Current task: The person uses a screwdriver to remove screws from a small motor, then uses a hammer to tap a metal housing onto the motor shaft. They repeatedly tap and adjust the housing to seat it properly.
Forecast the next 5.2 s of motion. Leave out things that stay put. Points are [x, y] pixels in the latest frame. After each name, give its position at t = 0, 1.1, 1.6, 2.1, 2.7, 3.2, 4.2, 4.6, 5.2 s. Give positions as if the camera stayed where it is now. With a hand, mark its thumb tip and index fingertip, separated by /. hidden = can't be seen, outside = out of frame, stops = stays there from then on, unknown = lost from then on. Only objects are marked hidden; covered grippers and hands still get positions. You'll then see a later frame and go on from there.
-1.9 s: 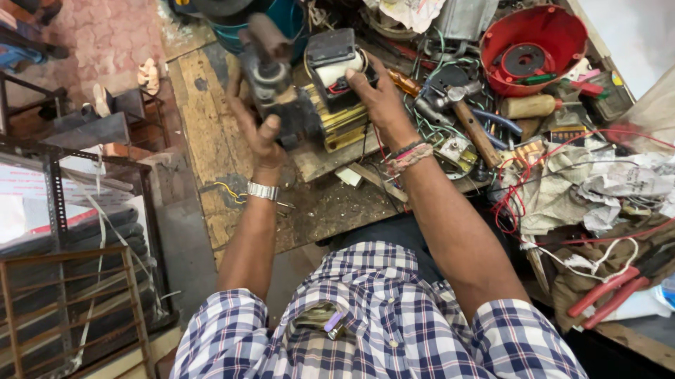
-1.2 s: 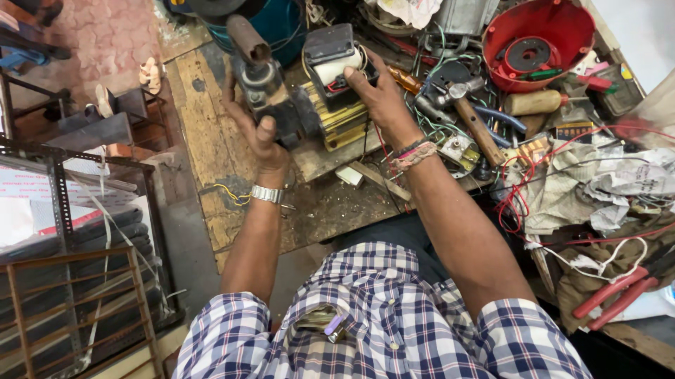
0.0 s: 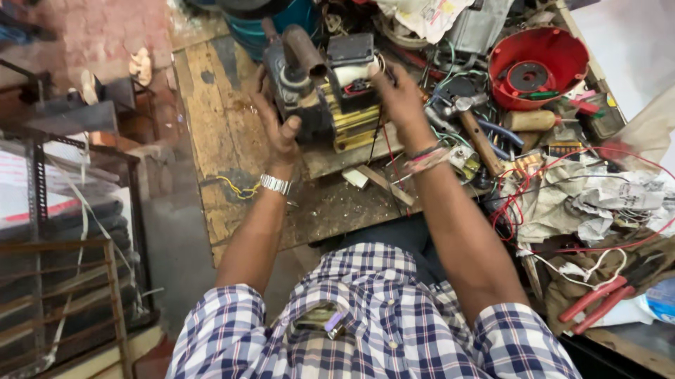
wooden-handled ball-peen hammer: [475, 132] [475, 132] [473, 120] [473, 109] [429, 171] [436, 170] [290, 169] [277, 184] [269, 195]
left hand: [296, 118]/[261, 65] [307, 42]/outside [304, 10]/[302, 7] [315, 2]/[316, 0] outside [316, 3]/[322, 8] outside/[312, 1] [322, 0]/[316, 2] outside/[333, 7]
right hand: [373, 69]/[372, 65] [326, 47]/[331, 8] [482, 134]/[483, 122] [475, 124]/[477, 95] [431, 185]/[449, 162] [410, 199]/[428, 175] [291, 189]/[299, 183] [281, 208]/[285, 189] [277, 218]/[275, 190]

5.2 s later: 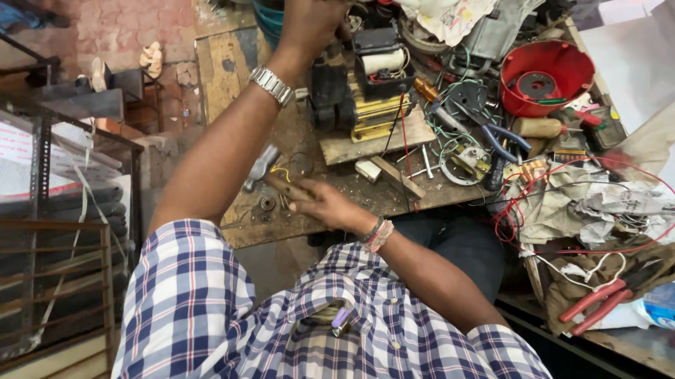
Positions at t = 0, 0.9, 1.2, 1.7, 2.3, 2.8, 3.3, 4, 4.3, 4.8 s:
wooden-handled ball-peen hammer: [281, 184] [288, 184] [288, 184] [301, 162] [292, 171] [301, 153] [291, 158] [294, 170] [292, 172] [313, 161]
left hand: outside/[360, 7] outside/[350, 1] [366, 4]/[352, 13] outside/[348, 15] outside/[349, 15] outside/[350, 12] outside/[350, 13] outside/[350, 14] outside/[350, 6] outside/[356, 9]
right hand: [286, 208]/[286, 181] [295, 207]/[293, 177] [297, 210]/[294, 184] [296, 184]/[307, 153] [293, 192]/[299, 160] [290, 162]/[294, 153] [281, 167]/[302, 146] [301, 198]/[301, 164] [300, 197]/[302, 168] [314, 176]/[320, 156]

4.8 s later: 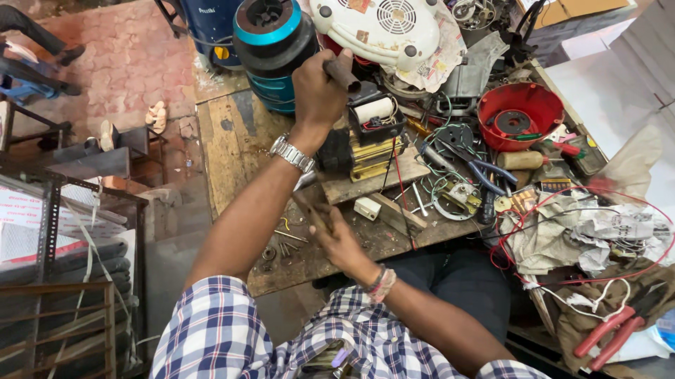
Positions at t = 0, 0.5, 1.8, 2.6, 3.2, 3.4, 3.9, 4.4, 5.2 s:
wooden-handled ball-peen hammer: [310, 207] [316, 202] [402, 214] [481, 181] stops
left hand: [351, 50]/[338, 73] [356, 49]/[341, 76] [356, 60]/[335, 81] [299, 145]/[275, 123] [281, 243]/[279, 236] [276, 245]/[276, 238] [297, 248]/[296, 243] [296, 244]/[305, 236] [310, 165]/[305, 166]
right hand: [312, 222]/[317, 202] [321, 220]/[327, 197] [407, 246]/[416, 219] [502, 203]/[505, 193] [396, 290]/[390, 280] [389, 299]/[383, 289] [387, 304]/[383, 293] [390, 300]/[386, 291] [393, 299]/[390, 289]

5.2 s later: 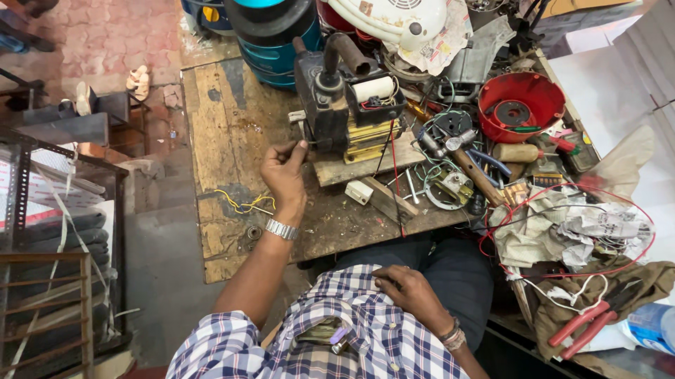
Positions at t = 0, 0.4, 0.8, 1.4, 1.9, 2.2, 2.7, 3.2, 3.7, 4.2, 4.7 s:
right hand: [377, 284]/[376, 274] [377, 282]/[375, 273] [389, 277]/[388, 271] [395, 232]/[396, 224] [331, 73]/[340, 34] [336, 68]/[340, 40] stops

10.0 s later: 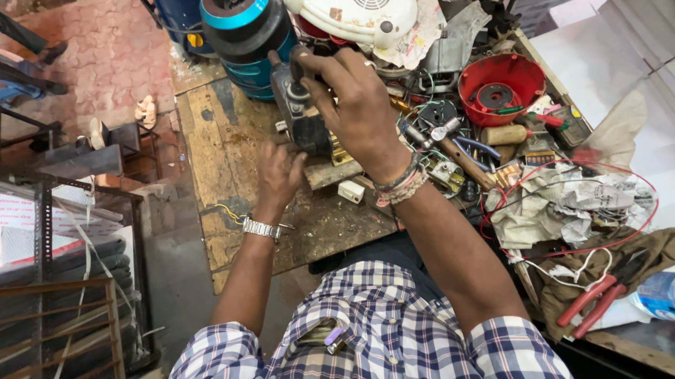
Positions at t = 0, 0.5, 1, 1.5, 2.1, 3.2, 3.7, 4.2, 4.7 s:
small metal screw: hidden hidden hidden hidden hidden [273, 189] [293, 157] [292, 156] [293, 151]
left hand: [303, 155]/[295, 149] [299, 155]/[292, 148] [297, 154]/[292, 150] [298, 154]/[294, 149] [268, 212]/[266, 206] [281, 192]/[274, 190] [296, 157]/[294, 151] [297, 158]/[295, 152] [298, 151]/[296, 152]
right hand: [307, 81]/[303, 54] [307, 81]/[304, 55] [305, 81]/[303, 54] [305, 80]/[303, 53] [338, 241]/[333, 232] [348, 233]/[346, 227] stops

